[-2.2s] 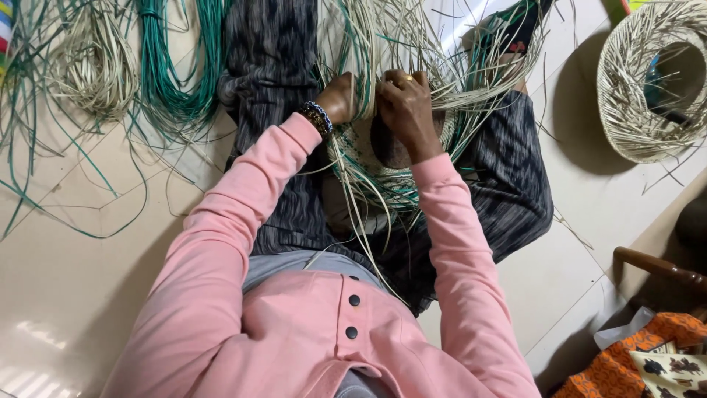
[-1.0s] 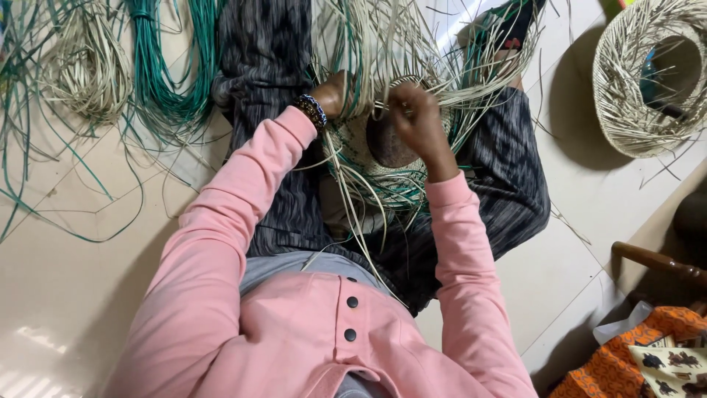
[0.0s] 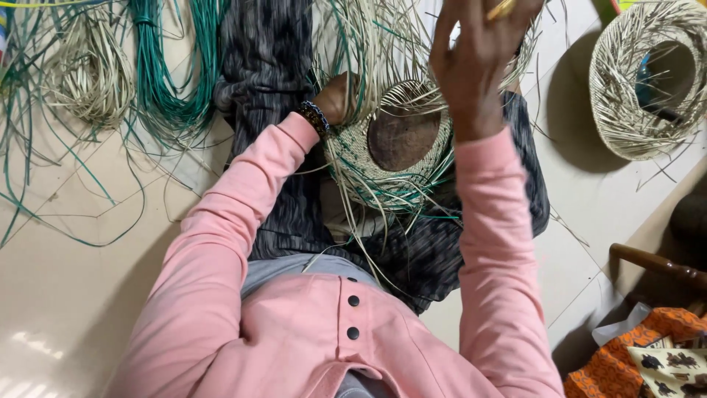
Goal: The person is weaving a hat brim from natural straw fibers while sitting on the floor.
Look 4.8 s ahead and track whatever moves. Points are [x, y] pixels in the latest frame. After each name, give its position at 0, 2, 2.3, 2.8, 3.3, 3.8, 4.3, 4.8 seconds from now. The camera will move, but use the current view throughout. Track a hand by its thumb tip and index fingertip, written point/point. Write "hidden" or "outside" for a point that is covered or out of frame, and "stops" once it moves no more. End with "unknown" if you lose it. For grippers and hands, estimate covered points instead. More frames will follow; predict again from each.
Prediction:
partly woven straw hat with green stripes: [392, 144] [398, 143] [409, 139] [395, 144] [398, 146] [396, 143] stops
left hand: [348, 92]/[346, 104] [361, 49]/[339, 58] [344, 42]/[328, 56] [367, 97]/[347, 103] unknown
right hand: [440, 28]/[432, 33] [362, 204]/[328, 208] [400, 163]/[361, 183] [342, 192]/[332, 211] [354, 203]/[341, 207] [336, 189]/[334, 192] [381, 99]/[384, 93] [378, 107]/[383, 101]

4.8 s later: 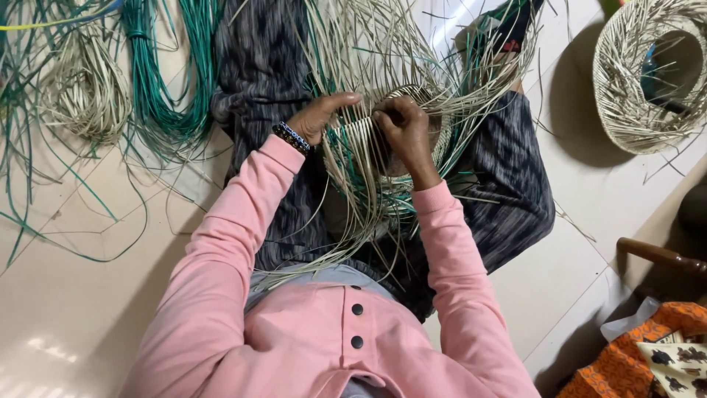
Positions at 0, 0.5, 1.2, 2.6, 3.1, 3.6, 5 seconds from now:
left hand: [362, 100]/[367, 102] [347, 92]/[346, 85] [365, 103]/[377, 92] [362, 114]/[364, 115] [341, 93]/[342, 97] [161, 115]/[164, 116] [85, 191]/[60, 163]
right hand: [374, 116]/[378, 110] [370, 113]/[377, 107] [376, 116]/[377, 113] [371, 128]/[367, 118] stops

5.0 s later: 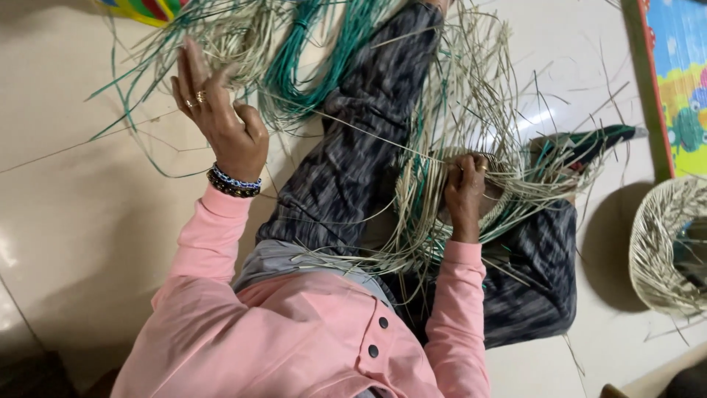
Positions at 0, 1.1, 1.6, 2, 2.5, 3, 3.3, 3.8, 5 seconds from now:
left hand: [242, 99]/[246, 69] [385, 145]/[382, 141] [280, 124]/[275, 124] [254, 106]/[248, 105] [416, 154]/[405, 160] [404, 153]/[403, 156] [405, 157]/[403, 160] [404, 154]/[402, 155] [410, 151]/[407, 155]
right hand: [451, 164]/[455, 164] [444, 163]/[449, 161] [444, 162]/[448, 162] [443, 163]/[444, 159] [453, 164]/[453, 158] [447, 184]/[448, 156] [442, 188]/[449, 162] [445, 188]/[466, 162] [417, 174]/[414, 154]

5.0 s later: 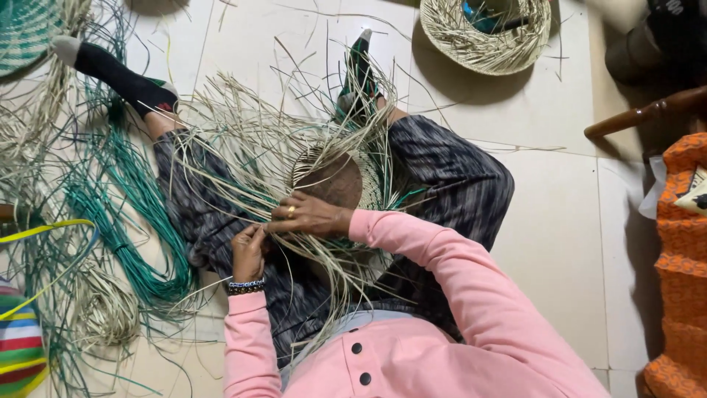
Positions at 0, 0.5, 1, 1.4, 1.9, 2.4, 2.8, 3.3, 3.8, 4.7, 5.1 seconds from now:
partly woven straw hat with green stripes: [326, 199] [322, 202] [329, 203] [331, 201] [331, 205] [332, 207] [333, 209] [332, 210] [329, 204] [338, 206] [339, 207]
left hand: [264, 223]/[267, 227] [268, 227]/[268, 232] [268, 237]/[266, 234] [264, 236]/[269, 231] [270, 238]/[264, 231] [269, 237]/[274, 230] [273, 231]/[273, 231] [276, 230]/[277, 230] [245, 227]/[241, 234] [274, 220]/[274, 218] [282, 220]/[279, 217]
right hand: [283, 230]/[266, 224] [259, 215]/[249, 194] [268, 232]/[273, 219] [274, 232]/[278, 224] [267, 230]/[267, 223] [278, 233]/[277, 232] [272, 227]/[266, 219] [275, 228]/[273, 226] [274, 232]/[273, 224] [287, 221]/[283, 221] [284, 221]/[283, 216]

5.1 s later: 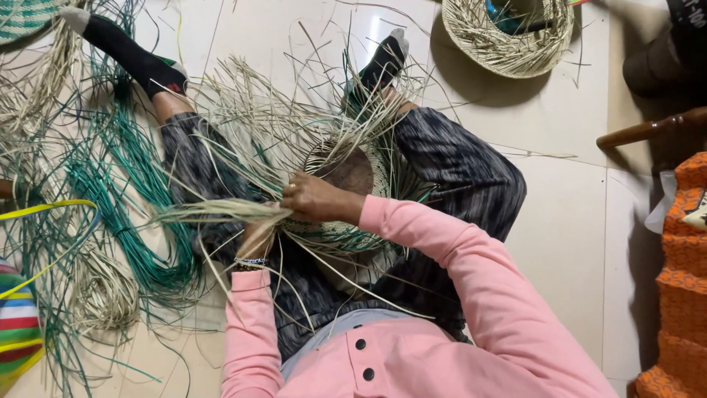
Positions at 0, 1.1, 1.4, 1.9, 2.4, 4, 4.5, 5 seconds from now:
left hand: [282, 209]/[279, 206] [293, 207]/[286, 200] [296, 205]/[291, 199] [295, 205]/[292, 200] [289, 203]/[288, 198] [305, 185]/[309, 190] [286, 184]/[291, 189] [289, 183]/[284, 191]
right hand: [284, 211]/[283, 205] [288, 206]/[295, 199] [295, 209]/[293, 207] [299, 209]/[300, 203] [294, 202]/[301, 198] [293, 183]/[295, 184] [291, 188]/[286, 183] [297, 202]/[294, 200]

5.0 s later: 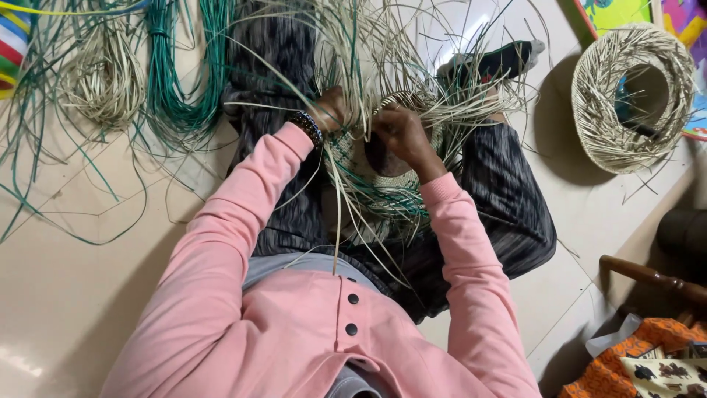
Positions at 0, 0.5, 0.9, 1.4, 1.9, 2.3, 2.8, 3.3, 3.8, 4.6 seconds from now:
left hand: [350, 108]/[340, 112] [365, 105]/[350, 96] [353, 114]/[348, 106] [355, 103]/[348, 98] [345, 112]/[344, 111] [354, 116]/[344, 112] [369, 117]/[355, 114] [365, 98]/[356, 101] [366, 111]/[355, 111] [359, 80]/[331, 75]
right hand: [371, 131]/[370, 127] [372, 112]/[373, 109] [379, 101]/[379, 104] [377, 109]/[379, 110] [455, 75]/[435, 93] [383, 130]/[390, 124] [384, 129]/[386, 126] [395, 37]/[392, 33] outside [323, 194]/[326, 229]

